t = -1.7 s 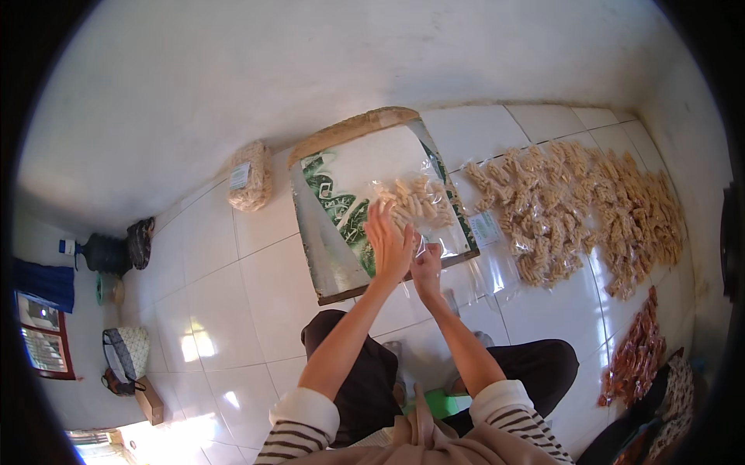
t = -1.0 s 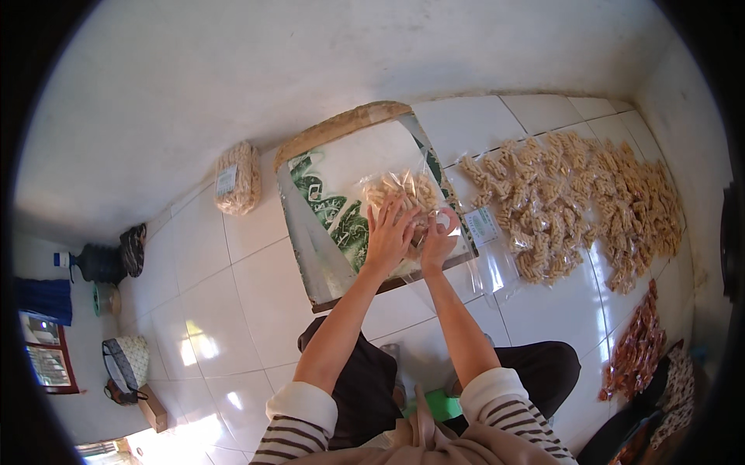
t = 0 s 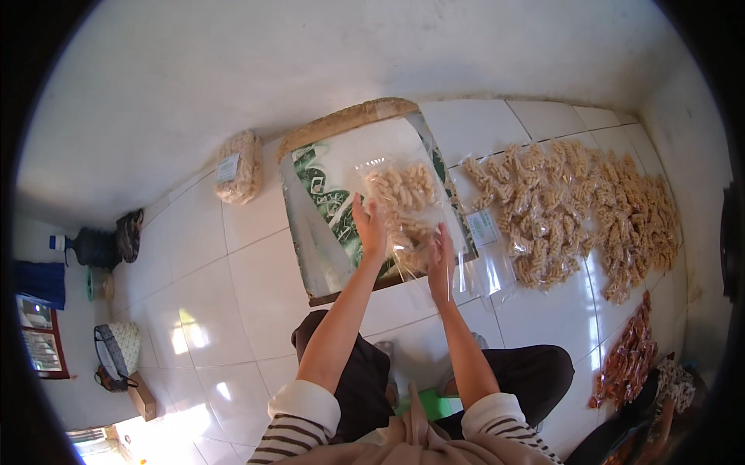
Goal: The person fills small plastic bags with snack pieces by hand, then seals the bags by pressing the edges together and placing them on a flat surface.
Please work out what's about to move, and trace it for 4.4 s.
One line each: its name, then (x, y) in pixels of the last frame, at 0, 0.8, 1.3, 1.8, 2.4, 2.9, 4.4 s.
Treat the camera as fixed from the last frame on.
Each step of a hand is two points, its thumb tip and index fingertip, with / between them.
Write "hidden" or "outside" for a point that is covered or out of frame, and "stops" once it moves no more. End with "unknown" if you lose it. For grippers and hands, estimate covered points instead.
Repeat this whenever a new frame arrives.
large clear plastic bag of snack packets: (405, 214) (421, 218) (428, 216) (430, 217) (423, 220) (418, 219) (412, 222)
small packet of pale twisted snacks: (412, 249) (407, 259) (405, 251) (410, 251) (423, 259) (413, 255) (409, 257)
left hand: (376, 199)/(357, 189) (393, 207)/(377, 198) (396, 209)/(393, 211) (404, 221)/(397, 209) (413, 227)/(386, 207) (450, 211)/(447, 179) (376, 175)/(370, 161)
right hand: (432, 240)/(440, 221) (415, 274)/(424, 249) (408, 272)/(415, 241) (417, 260)/(413, 231) (443, 244)/(466, 229) (438, 224)/(446, 211) (425, 277)/(433, 250)

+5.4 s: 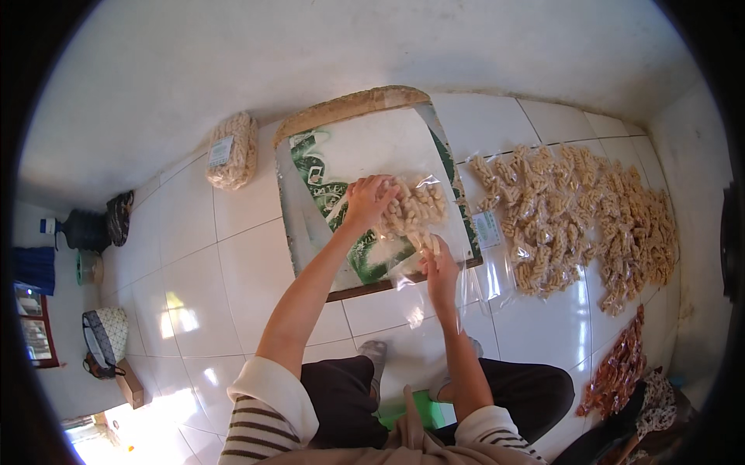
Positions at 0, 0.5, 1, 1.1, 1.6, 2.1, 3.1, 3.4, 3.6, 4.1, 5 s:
small packet of pale twisted snacks: (420, 238) (415, 233) (414, 236) (413, 236) hidden hidden (418, 236) (407, 226) (412, 232) (418, 234) hidden
left hand: (396, 189)/(389, 178) (411, 193)/(388, 184) (401, 184)/(396, 173) (402, 184)/(400, 177) (403, 187)/(397, 177) (374, 186)/(351, 173) (392, 170)/(362, 146) (405, 182)/(403, 169) (410, 187)/(405, 171) (404, 200)/(389, 184) (403, 220)/(400, 186)
right hand: (427, 256)/(431, 237) (429, 252)/(427, 227) (429, 255)/(442, 236) (430, 242)/(442, 225) (420, 231)/(428, 228) (411, 250)/(411, 233) (413, 251)/(430, 228) (412, 241)/(421, 221) (411, 237)/(422, 217) (411, 243)/(425, 222) (439, 238)/(447, 227)

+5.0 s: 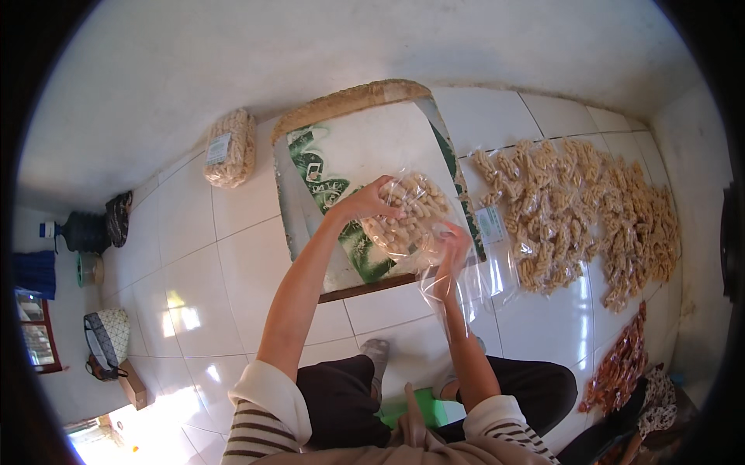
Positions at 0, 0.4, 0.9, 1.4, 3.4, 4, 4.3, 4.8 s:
large clear plastic bag of snack packets: (414, 226) (413, 225) (414, 228) (412, 228) (402, 216) (405, 223) (408, 220) (403, 215)
left hand: (405, 218)/(400, 182) (403, 217)/(402, 182) (406, 217)/(404, 183) (405, 195)/(401, 183) (445, 222)/(443, 222) (385, 193)/(384, 173) (404, 196)/(399, 177) (359, 200)/(326, 192)
right hand: (441, 236)/(449, 224) (427, 224)/(436, 221) (431, 233)/(436, 227) (425, 251)/(426, 235) (434, 223)/(427, 214) (410, 257)/(422, 235) (406, 238)/(413, 220) (409, 256)/(416, 236)

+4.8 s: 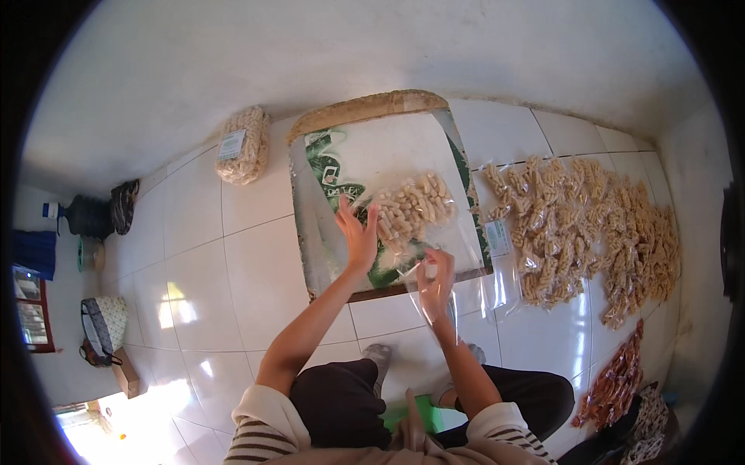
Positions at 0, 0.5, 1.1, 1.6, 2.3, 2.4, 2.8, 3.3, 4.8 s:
left hand: (375, 206)/(342, 195) (405, 219)/(383, 208) (406, 223)/(379, 214) (407, 212)/(378, 216) (411, 212)/(403, 212) (406, 214)/(400, 216) (405, 210)/(401, 214) (412, 215)/(401, 223) (432, 229)/(443, 208)
right hand: (419, 264)/(428, 244) (400, 249)/(399, 231) (417, 234)/(425, 227) (432, 249)/(431, 242) (428, 233)/(434, 218) (425, 238)/(432, 221) (404, 238)/(405, 221) (403, 248)/(408, 237) (418, 248)/(424, 218)

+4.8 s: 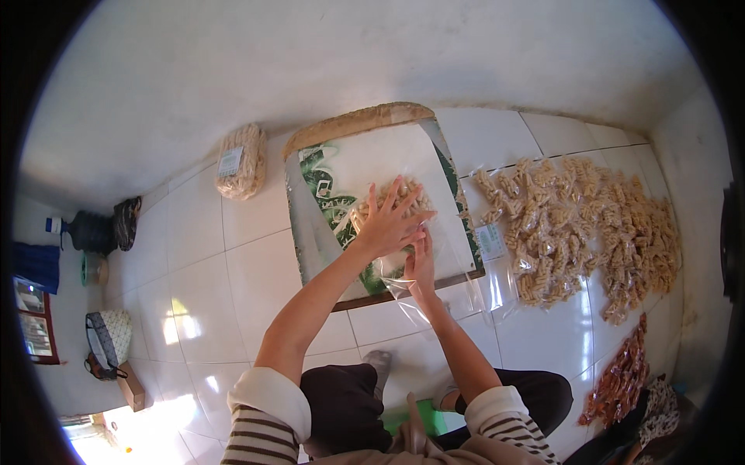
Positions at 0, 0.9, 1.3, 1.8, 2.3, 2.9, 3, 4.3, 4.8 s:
large clear plastic bag of snack packets: (398, 226) (384, 212) (384, 212) (384, 212) (384, 212) (384, 212) (384, 212) (387, 221) (389, 226)
bunch of small pale snack packets: hidden (545, 279) (527, 273) (584, 262) (547, 265) (463, 255) (461, 245) (456, 345) (463, 322)
left hand: (423, 235)/(433, 214) (535, 271)/(543, 260) (514, 272)/(528, 254) (568, 258)/(561, 241) (534, 280)/(514, 246) (454, 272)/(438, 247) (444, 264)/(431, 241) (423, 294)/(420, 286) (421, 300)/(415, 299)
right hand: (412, 254)/(416, 225) (553, 283)/(554, 279) (528, 277)/(545, 266) (603, 263)/(596, 250) (547, 254)/(539, 234) (503, 235)/(488, 218) (495, 232)/(475, 220) (463, 309)/(447, 324) (470, 280)/(452, 299)

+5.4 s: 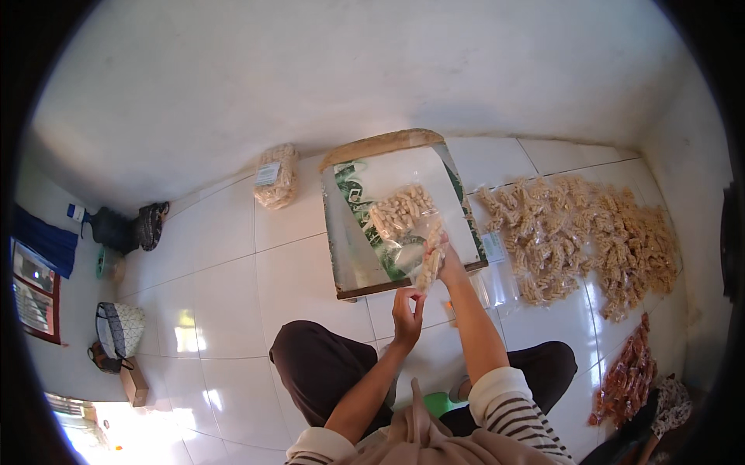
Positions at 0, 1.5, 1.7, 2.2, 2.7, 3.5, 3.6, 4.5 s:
large clear plastic bag of snack packets: (405, 226) (401, 223) (395, 222) (390, 221) (393, 222) (393, 219) (394, 219) (406, 219)
bunch of small pale snack packets: (431, 258) (415, 246) (407, 243) (395, 238) (407, 234) hidden hidden hidden
left hand: (422, 295)/(418, 296) (389, 294)/(382, 288) (367, 240)/(357, 236) (402, 243)/(376, 243) (386, 237)/(367, 243) (409, 247)/(414, 208) (407, 249)/(415, 211) (503, 274)/(520, 249)
right hand: (433, 239)/(431, 231) (411, 248)/(434, 245) (402, 260)/(425, 243) (393, 244)/(421, 233) (394, 247)/(432, 231) (402, 254)/(421, 230) (401, 256)/(420, 231) (551, 285)/(551, 280)

